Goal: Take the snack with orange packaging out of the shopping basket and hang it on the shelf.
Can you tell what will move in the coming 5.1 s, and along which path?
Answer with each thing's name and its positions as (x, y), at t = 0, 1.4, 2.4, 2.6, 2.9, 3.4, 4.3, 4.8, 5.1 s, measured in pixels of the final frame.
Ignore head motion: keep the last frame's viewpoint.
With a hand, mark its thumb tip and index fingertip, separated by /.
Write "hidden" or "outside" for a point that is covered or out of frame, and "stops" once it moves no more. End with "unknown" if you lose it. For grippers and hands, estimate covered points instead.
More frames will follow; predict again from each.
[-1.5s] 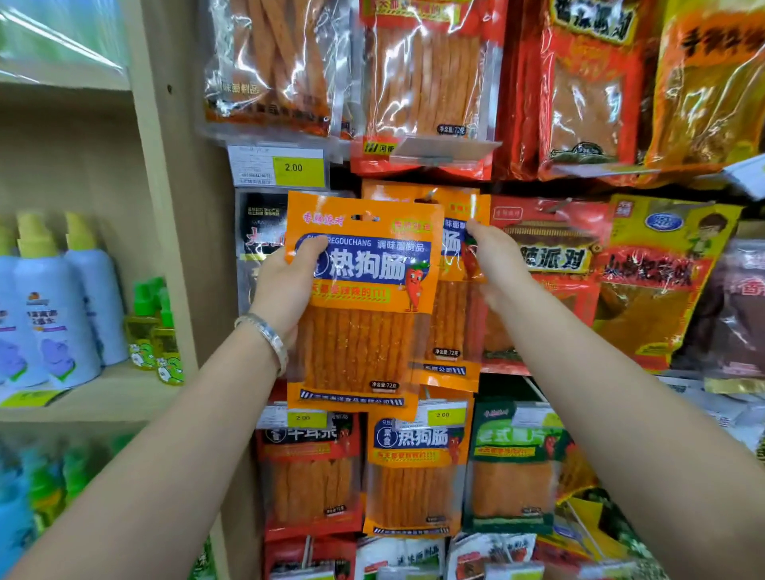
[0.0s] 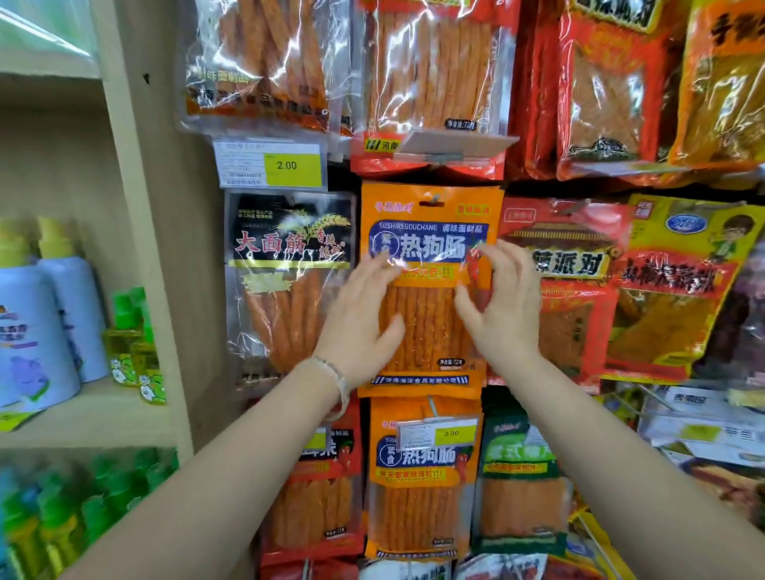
left hand: (400, 310)/(400, 258) outside outside outside outside outside outside outside outside
right hand: (462, 281)/(483, 244) outside outside outside outside outside outside outside outside

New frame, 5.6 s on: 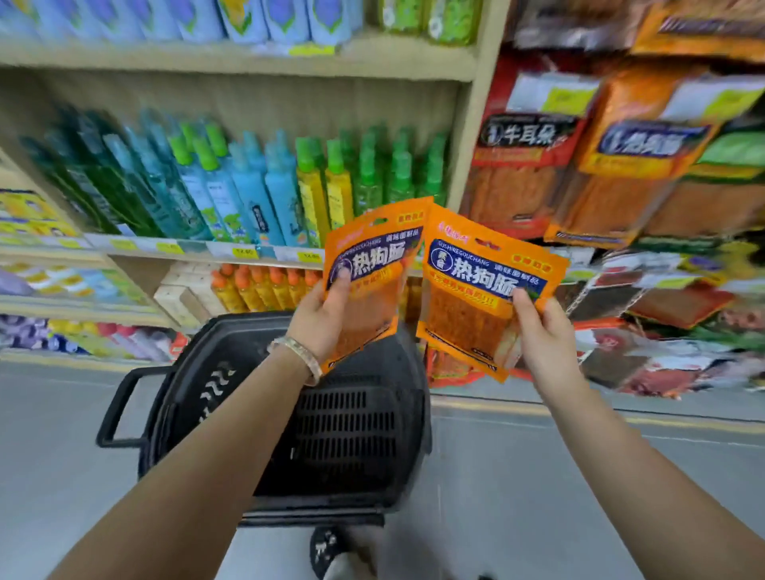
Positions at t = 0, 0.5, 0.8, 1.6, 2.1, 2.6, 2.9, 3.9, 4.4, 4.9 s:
orange hot dog snack packet: (480, 297) outside outside outside hidden hidden hidden hidden hidden hidden
orange hot dog snack packet: (368, 285) (598, 157) (648, 45) outside outside outside outside outside outside outside
left hand: (341, 266)/(332, 264) (616, 72)/(626, 84) outside outside outside outside outside outside outside outside
right hand: (515, 290)/(505, 298) outside outside outside outside outside outside outside outside outside

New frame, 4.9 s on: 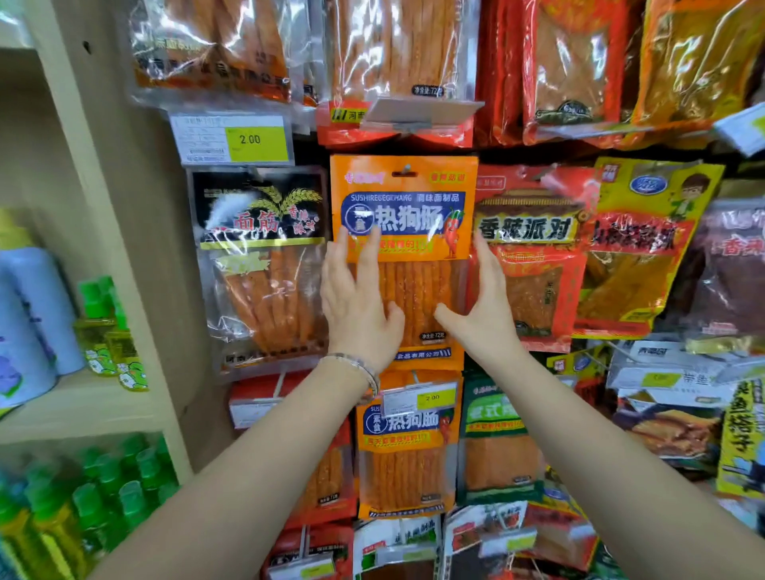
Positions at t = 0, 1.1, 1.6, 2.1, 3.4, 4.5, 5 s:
red spicy snack packet: (532, 257) (582, 255) (574, 261) (561, 265) (526, 254) (536, 262) (534, 256)
left hand: (387, 300)/(372, 223) (511, 285)/(507, 236) (485, 280)/(458, 231) (481, 278)/(454, 242) (417, 317)/(421, 251) (473, 249)/(470, 244) (632, 265)/(629, 235)
right hand: (434, 300)/(475, 232) (546, 224)/(547, 220) (562, 219)/(556, 211) (567, 227)/(555, 218) (506, 311)/(509, 259) (572, 250)/(606, 216) (660, 232)/(689, 219)

